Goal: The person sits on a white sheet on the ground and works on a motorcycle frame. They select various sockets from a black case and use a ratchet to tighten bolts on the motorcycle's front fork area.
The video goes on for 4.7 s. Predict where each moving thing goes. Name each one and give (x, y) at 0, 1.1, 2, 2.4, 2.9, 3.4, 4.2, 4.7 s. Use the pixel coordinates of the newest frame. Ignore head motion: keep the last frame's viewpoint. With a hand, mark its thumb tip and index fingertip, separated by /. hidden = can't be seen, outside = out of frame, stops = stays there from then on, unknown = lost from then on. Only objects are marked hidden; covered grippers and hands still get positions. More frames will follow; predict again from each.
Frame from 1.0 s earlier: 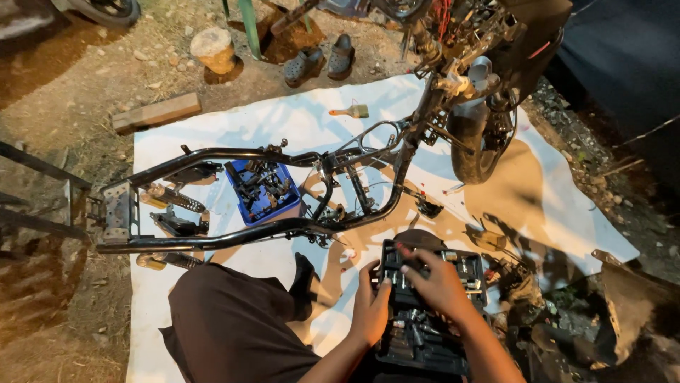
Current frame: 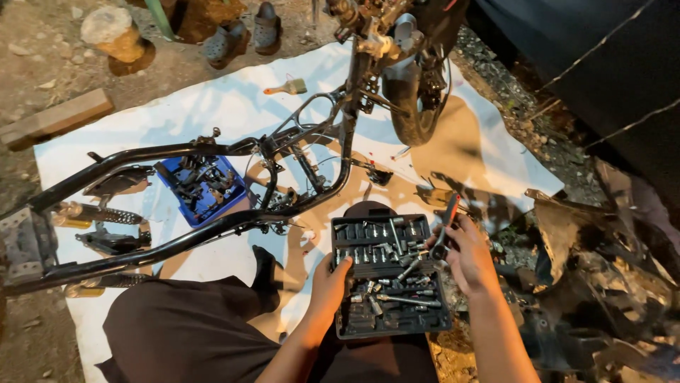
ratchet with red and black handle: (446, 226) (434, 276) (439, 285) (437, 289) (437, 291) (435, 283) (430, 277) (434, 277)
chrome socket extension bar: (409, 301) (409, 301) (409, 301) (409, 301) (409, 299) (398, 290) stops
left hand: (348, 258)/(351, 257) (348, 251)/(336, 242) (374, 294)/(372, 277) (371, 315)/(371, 297) (379, 307)/(375, 288) (382, 296)/(376, 288) (378, 289)/(374, 282) (376, 287)/(371, 283)
right hand: (449, 228)/(443, 218) (428, 293)/(432, 277) (432, 305)/(435, 283) (434, 308)/(435, 290) (441, 308)/(439, 294) (427, 296)/(426, 281) (421, 288)/(419, 286) (422, 287)/(422, 290)

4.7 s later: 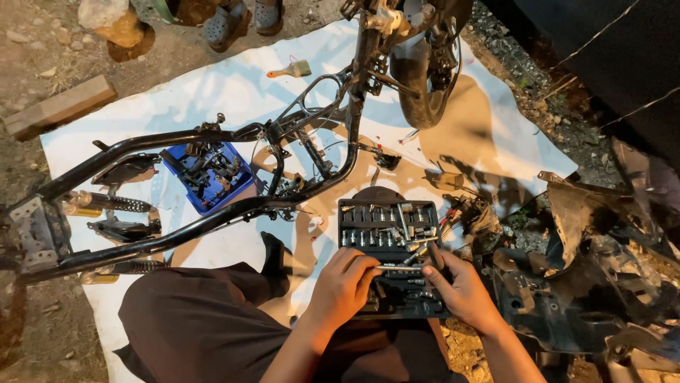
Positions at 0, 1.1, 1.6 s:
ratchet with red and black handle: (437, 259) (416, 253) (396, 243)
chrome socket extension bar: (398, 268) (387, 261) (369, 255)
left hand: (377, 270)/(372, 265) (367, 268)/(364, 267) (351, 267)/(344, 264)
right hand: (425, 269)/(425, 272) (401, 264)/(409, 255) (386, 256)/(387, 244)

